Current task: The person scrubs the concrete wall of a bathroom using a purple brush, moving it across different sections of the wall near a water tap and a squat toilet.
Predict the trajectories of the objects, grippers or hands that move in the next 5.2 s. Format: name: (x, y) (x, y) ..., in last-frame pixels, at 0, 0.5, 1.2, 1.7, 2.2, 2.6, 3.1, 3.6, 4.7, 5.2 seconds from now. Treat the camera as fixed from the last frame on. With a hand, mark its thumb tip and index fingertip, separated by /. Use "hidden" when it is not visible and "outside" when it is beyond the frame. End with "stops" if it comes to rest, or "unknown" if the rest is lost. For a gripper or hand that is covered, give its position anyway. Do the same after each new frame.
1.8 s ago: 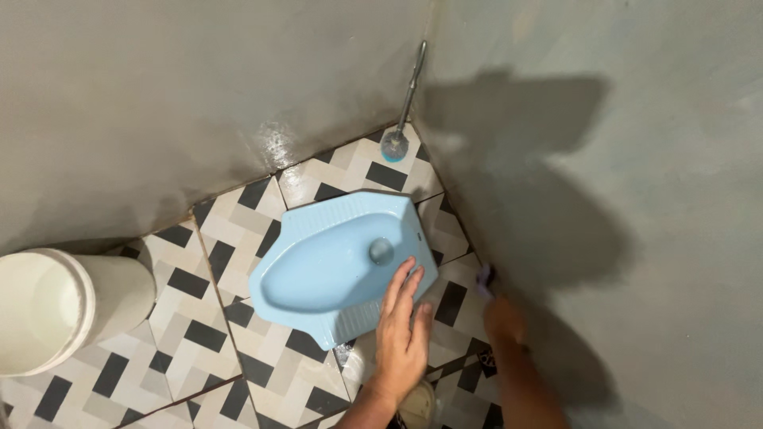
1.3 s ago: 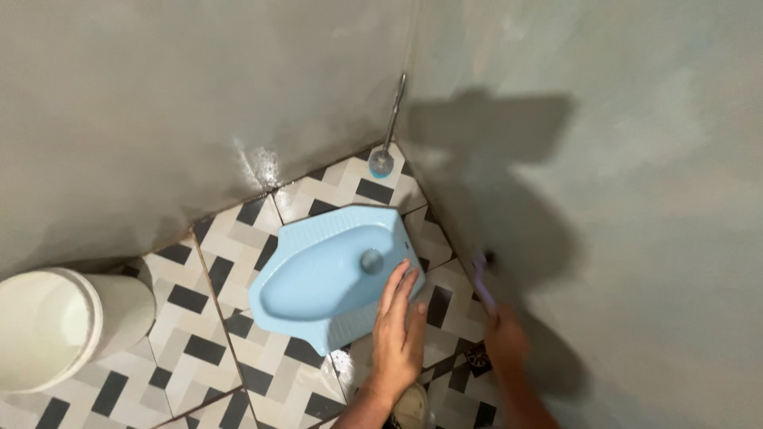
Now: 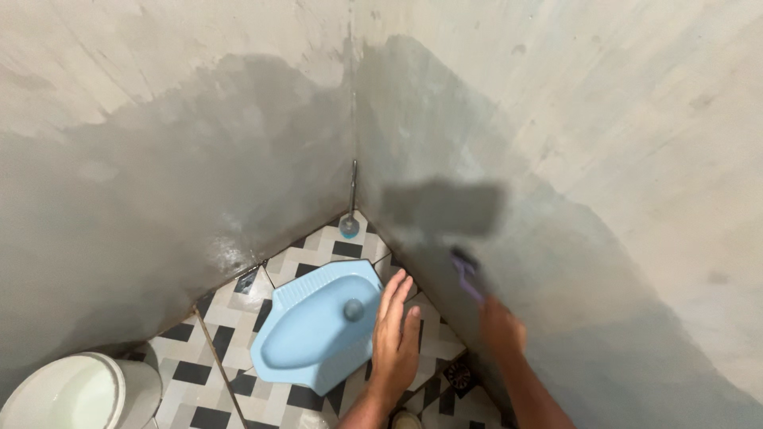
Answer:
purple scrub brush: (467, 273) (513, 238) (517, 201) (492, 214) (471, 215) (455, 97) (430, 192) (423, 190) (383, 118) (384, 197)
left hand: (414, 308)/(409, 279) (443, 336)/(436, 297) (423, 361)/(415, 317) (413, 313)/(403, 271) (404, 261)/(391, 220) (395, 234)/(382, 200) (373, 234)/(360, 207) (348, 211)/(337, 188) (340, 193)/(333, 177) (337, 223)/(332, 207)
right hand: (481, 305)/(491, 307) (539, 285)/(552, 292) (545, 261)/(558, 272) (521, 258)/(532, 261) (496, 257)/(508, 258) (479, 157)/(489, 167) (448, 220)/(459, 225) (437, 216)/(448, 218) (398, 156)/(408, 165) (397, 223)/(407, 226)

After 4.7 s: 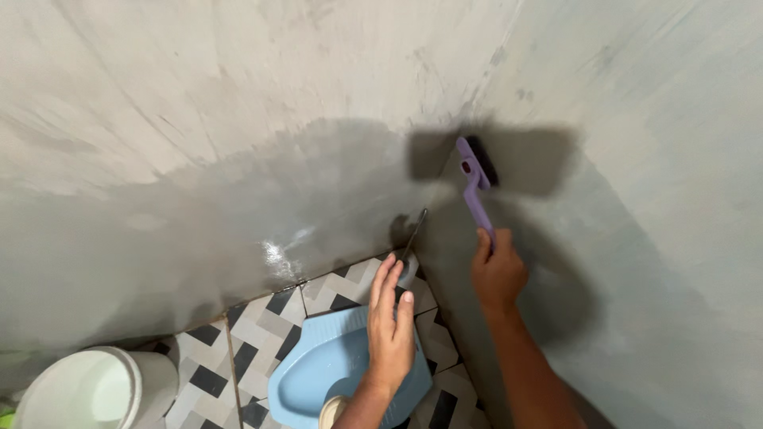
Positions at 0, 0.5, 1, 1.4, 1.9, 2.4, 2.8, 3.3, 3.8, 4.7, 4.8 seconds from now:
purple scrub brush: (473, 181) (441, 251) (435, 278) (430, 243) (430, 262) (433, 299) (443, 299) (460, 317) (466, 342) (469, 323) (467, 340)
left hand: (406, 294)/(400, 264) (387, 303)/(385, 278) (394, 299)/(391, 278) (381, 290)/(377, 270) (386, 297)/(382, 276) (396, 304)/(392, 284) (405, 313)/(402, 294) (414, 320)/(410, 299) (429, 329)/(426, 310) (432, 347)/(429, 323) (437, 356)/(434, 329)
right hand: (481, 235)/(489, 246) (449, 286)/(459, 292) (443, 301)/(450, 306) (435, 276)/(442, 281) (437, 293)/(443, 297) (439, 320)/(446, 324) (448, 330)/(455, 336) (465, 351)/(470, 357) (475, 377)/(481, 384) (479, 365)/(487, 371) (478, 375)/(489, 378)

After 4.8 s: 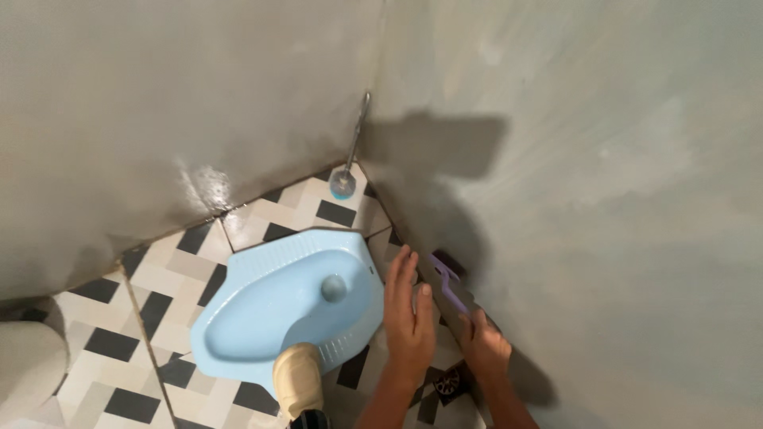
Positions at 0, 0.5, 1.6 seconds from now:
purple scrub brush: (447, 280) (478, 251) (323, 122)
left hand: (422, 286)/(414, 256) (425, 312)/(408, 266) outside/(21, 170)
right hand: (463, 316)/(475, 318) (500, 298)/(513, 307) (397, 152)/(399, 146)

